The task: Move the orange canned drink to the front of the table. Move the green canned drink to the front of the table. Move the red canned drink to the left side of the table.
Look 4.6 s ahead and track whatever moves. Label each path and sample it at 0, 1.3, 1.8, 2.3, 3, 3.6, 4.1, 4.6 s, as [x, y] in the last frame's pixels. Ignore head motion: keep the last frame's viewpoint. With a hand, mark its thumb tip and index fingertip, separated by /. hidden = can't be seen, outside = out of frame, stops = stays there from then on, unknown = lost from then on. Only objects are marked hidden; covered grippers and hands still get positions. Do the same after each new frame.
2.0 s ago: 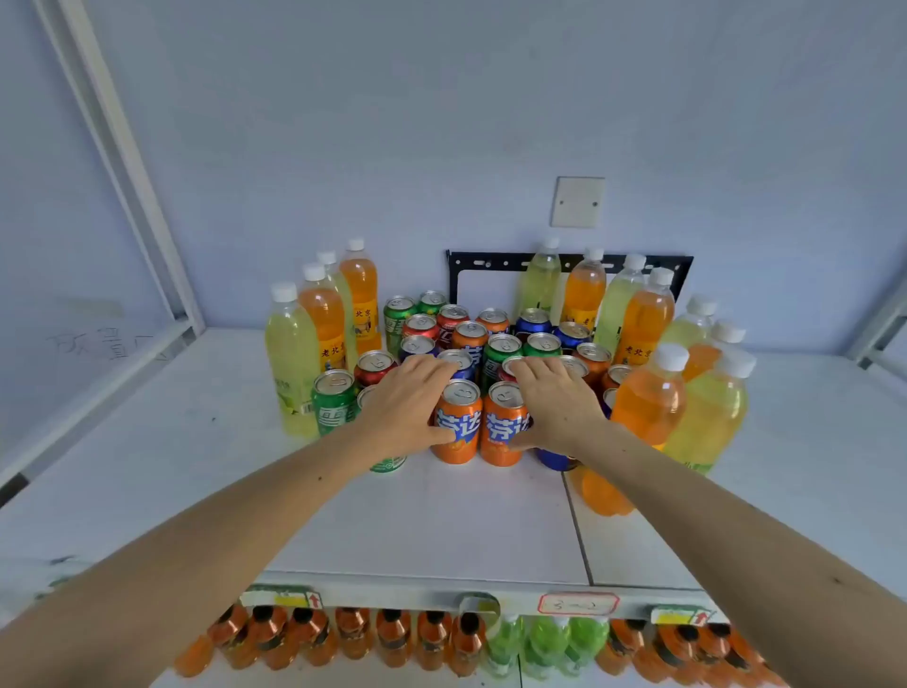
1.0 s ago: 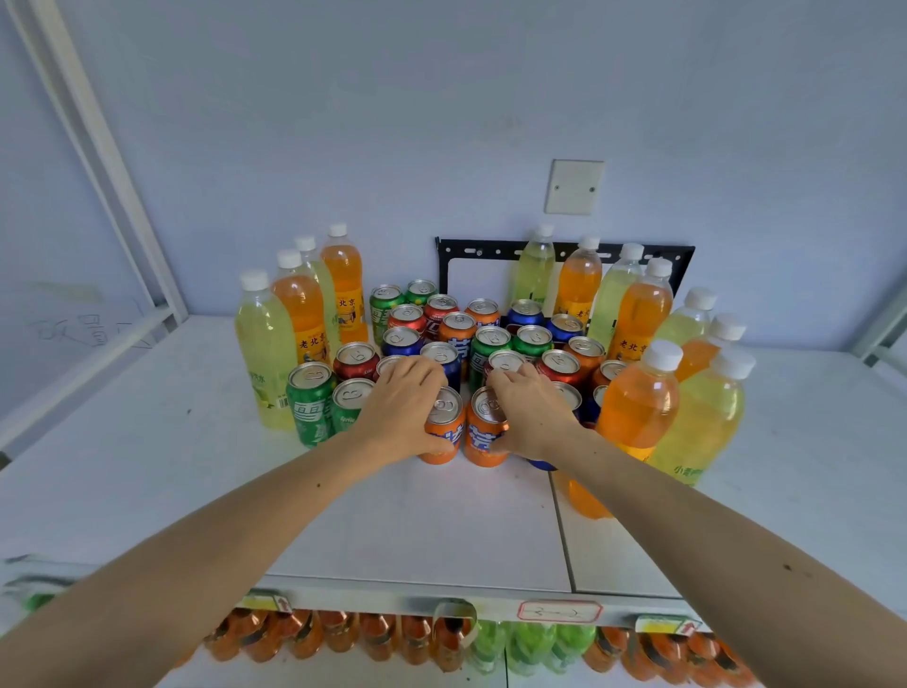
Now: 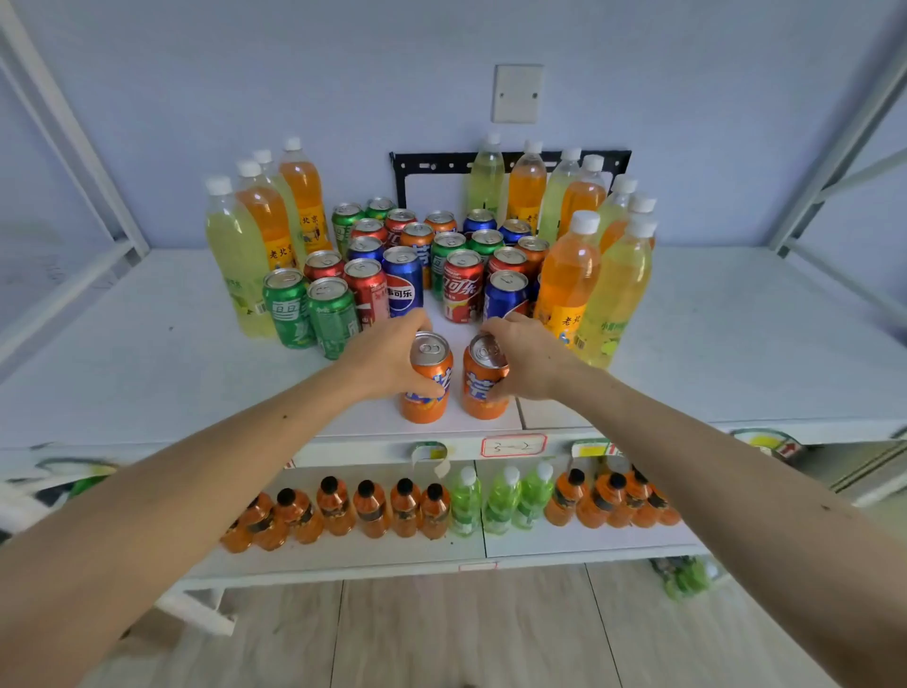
orange Fanta can: [428, 379] [406, 372] stops
orange Fanta can: [485, 377] [456, 375] stops
green Sprite can: [289, 308] [289, 308] [294, 313] [294, 320] [221, 372] [225, 376] [218, 382] [218, 382]
green Sprite can: [333, 316] [333, 316] [333, 316] [326, 320] [271, 370] [268, 374] [269, 366] [269, 366]
red Coca-Cola can: [325, 267] [325, 267] [325, 267] [325, 267] [325, 267] [325, 267] [325, 267] [329, 288]
left hand: [442, 393]/[429, 337] [372, 390]/[357, 313] [287, 333]/[285, 256] [289, 335]/[280, 271] [209, 394]/[216, 334] [212, 404]/[233, 320] [301, 284]/[303, 226] [335, 317]/[338, 258]
right hand: [488, 397]/[483, 333] [426, 350]/[424, 289] [330, 332]/[323, 276] [327, 329]/[327, 274] [262, 390]/[287, 335] [262, 396]/[286, 334] [341, 314]/[368, 250] [341, 312]/[372, 271]

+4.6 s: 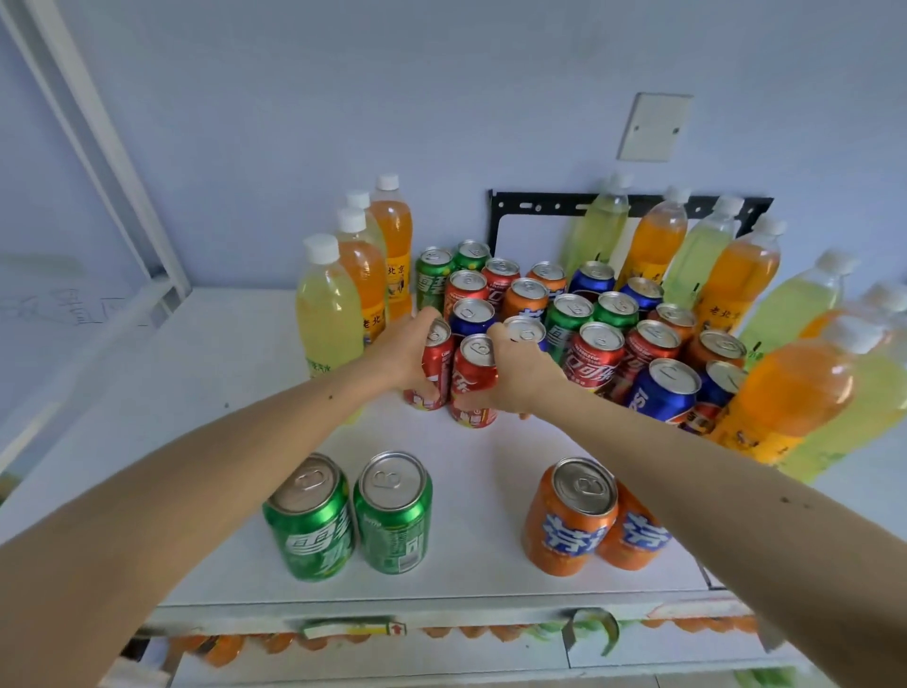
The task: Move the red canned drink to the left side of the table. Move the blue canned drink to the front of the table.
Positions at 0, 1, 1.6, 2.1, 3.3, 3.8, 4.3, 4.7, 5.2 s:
red Coca-Cola can: [431, 366] [122, 403] [67, 495] [65, 504] hidden hidden hidden hidden hidden
red Coca-Cola can: [475, 380] [244, 372] [164, 480] [155, 497] [180, 492] stops
blue Pepsi can: [472, 318] [472, 318] [472, 318] [472, 318] [472, 318] [471, 345] [474, 351] [593, 315] [766, 488]
blue Pepsi can: [524, 336] [524, 336] [524, 336] [524, 336] [524, 336] [514, 360] [555, 350] [762, 361] outside
left hand: [442, 408]/[441, 327] [151, 457]/[134, 338] [89, 541]/[88, 440] [68, 565]/[100, 434] [459, 369]/[465, 298] [477, 365]/[484, 291] [483, 375]/[487, 306] [633, 365]/[628, 257] [900, 581]/[847, 462]
right hand: [455, 406]/[488, 349] [224, 413]/[244, 307] [143, 520]/[175, 421] [119, 540]/[176, 434] [570, 366]/[590, 315] [508, 380]/[524, 326] [543, 369]/[562, 308] [732, 392]/[753, 313] outside

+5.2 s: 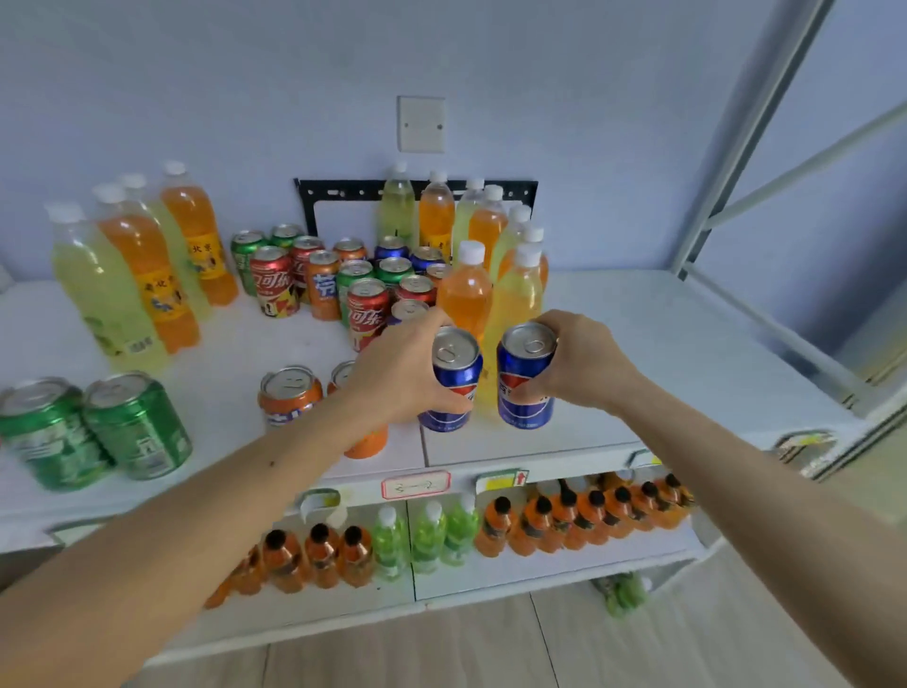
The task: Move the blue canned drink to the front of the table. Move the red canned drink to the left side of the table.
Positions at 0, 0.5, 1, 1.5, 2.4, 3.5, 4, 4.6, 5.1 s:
blue Pepsi can: [451, 379] [463, 407] [463, 406] [464, 417] stops
blue Pepsi can: [526, 374] [515, 402] [519, 398] [523, 406] stops
red Coca-Cola can: [274, 281] [274, 281] [274, 281] [274, 281] [276, 280] [8, 142] outside outside outside
red Coca-Cola can: [308, 258] [308, 258] [308, 258] [308, 258] [300, 257] [135, 121] outside outside outside
left hand: [477, 409]/[457, 337] [489, 428]/[465, 360] [479, 416]/[457, 349] [299, 300]/[288, 264] [288, 297]/[275, 253] [26, 174]/[5, 106] outside outside outside
right hand: [510, 396]/[521, 342] [506, 420]/[526, 365] [518, 379]/[537, 323] [363, 280]/[365, 244] [296, 273]/[311, 242] [94, 103]/[134, 89] outside outside outside

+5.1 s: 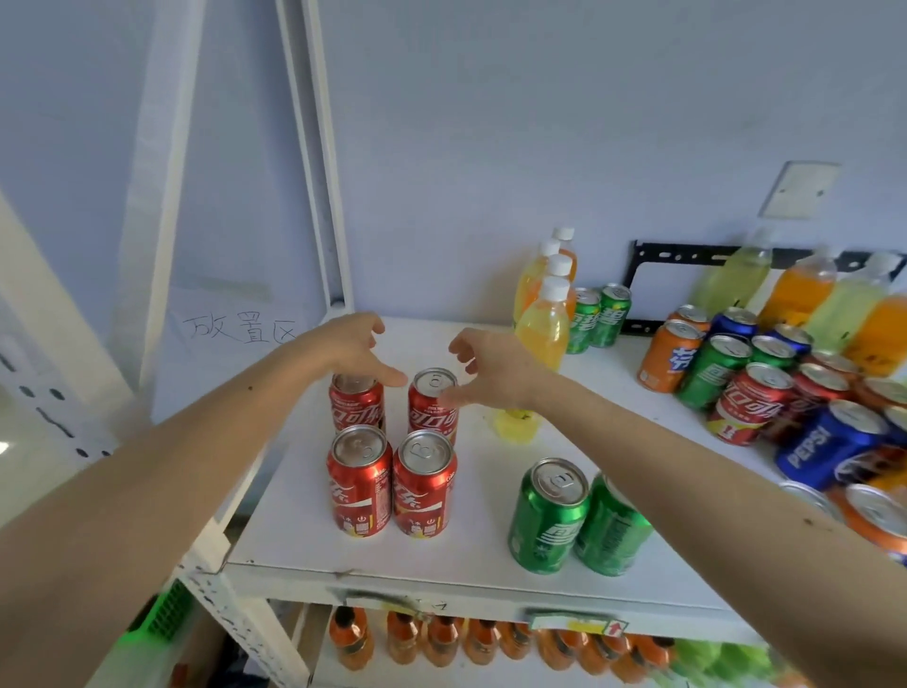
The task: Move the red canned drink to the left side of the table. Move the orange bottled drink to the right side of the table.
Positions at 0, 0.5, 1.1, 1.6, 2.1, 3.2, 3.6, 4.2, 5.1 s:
orange soda bottle: [546, 291] [546, 291] [610, 308] [611, 308] [753, 228] outside outside outside outside
orange soda bottle: [564, 262] [564, 262] [565, 290] [592, 260] [817, 158] outside outside outside outside
left hand: [408, 383]/[384, 329] [553, 298]/[525, 268] [580, 302]/[564, 275] [589, 282]/[565, 266] [730, 168]/[716, 144] outside outside outside outside
right hand: [436, 397]/[453, 348] [599, 254]/[609, 254] [545, 250]/[556, 253] [590, 202]/[588, 206] [881, 50]/[872, 47] outside outside outside outside

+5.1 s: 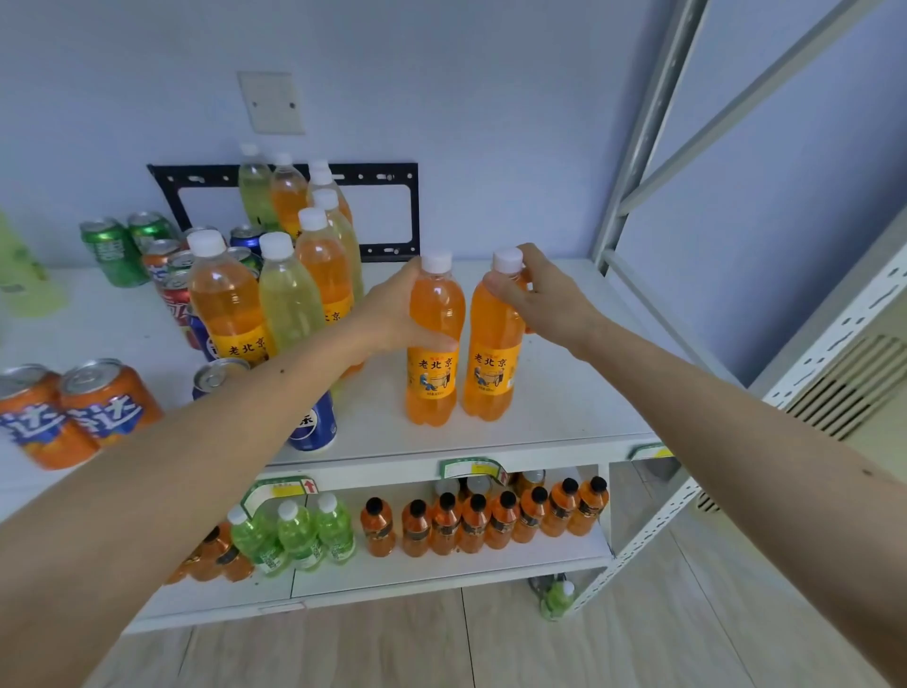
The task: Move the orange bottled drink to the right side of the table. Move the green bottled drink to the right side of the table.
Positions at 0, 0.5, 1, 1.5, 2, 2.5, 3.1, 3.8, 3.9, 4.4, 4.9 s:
orange soda bottle: [231, 305] [231, 305] [231, 305] [230, 309] [156, 176] [337, 55] [423, 245] [420, 254] stops
orange soda bottle: [327, 277] [327, 277] [327, 277] [326, 287] [327, 206] [459, 145] [482, 262] [473, 268] stops
green lime soda bottle: [342, 241] [342, 241] [342, 241] [342, 241] [342, 241] [342, 241] [342, 241] [342, 241] [342, 241] [341, 265] [336, 247]
left hand: [462, 344]/[446, 269] [427, 326]/[403, 246] [237, 251]/[173, 179] [245, 306]/[243, 265] [175, 145]/[164, 104] [364, 8]/outside [449, 239]/[436, 212] [439, 245]/[417, 206] [431, 218]/[405, 181] [308, 269]/[297, 222] [293, 238]/[294, 234]
right hand: [486, 270]/[499, 259] [462, 210]/[481, 197] [296, 198]/[327, 176] [292, 240]/[312, 229] [302, 122]/[331, 129] [454, 61]/[466, 59] [472, 214]/[482, 205] [456, 220]/[469, 208] [447, 195]/[461, 188] [310, 211]/[333, 196] [305, 192]/[330, 185]

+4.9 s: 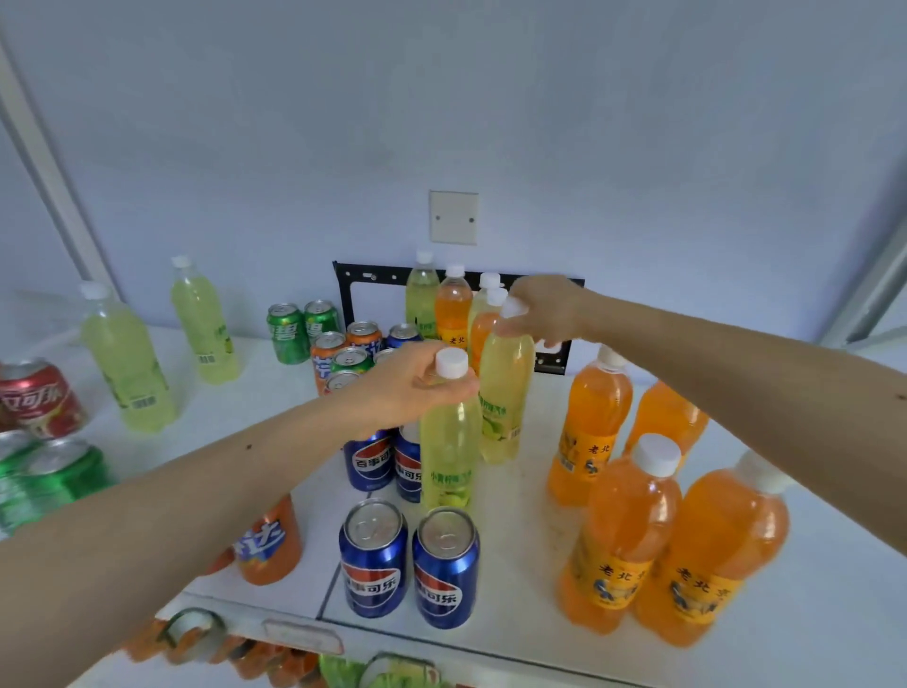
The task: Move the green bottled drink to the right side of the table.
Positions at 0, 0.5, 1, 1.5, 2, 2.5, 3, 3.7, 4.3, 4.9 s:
green lime soda bottle: [451, 437] [578, 193] outside outside outside outside hidden hidden hidden hidden
green lime soda bottle: [506, 380] [729, 165] outside outside outside outside hidden hidden hidden hidden
green lime soda bottle: [128, 359] [128, 359] [128, 359] [128, 359] [128, 359] [128, 359] [128, 359] [128, 359] [126, 354] [206, 250]
green lime soda bottle: [204, 322] [204, 322] [204, 322] [204, 322] [204, 322] [204, 322] [204, 322] [204, 322] [195, 316] [288, 185]
left hand: [480, 386]/[476, 374] [635, 91]/[604, 93] outside outside outside outside [318, 321]/[312, 297] [99, 320]/[75, 270] [133, 345]/[126, 313] [202, 251]/[212, 213]
right hand: [490, 325]/[513, 315] [769, 56]/[796, 74] outside outside outside outside [437, 253]/[460, 229] [190, 279]/[206, 255] [167, 306]/[205, 293] [261, 168]/[301, 152]

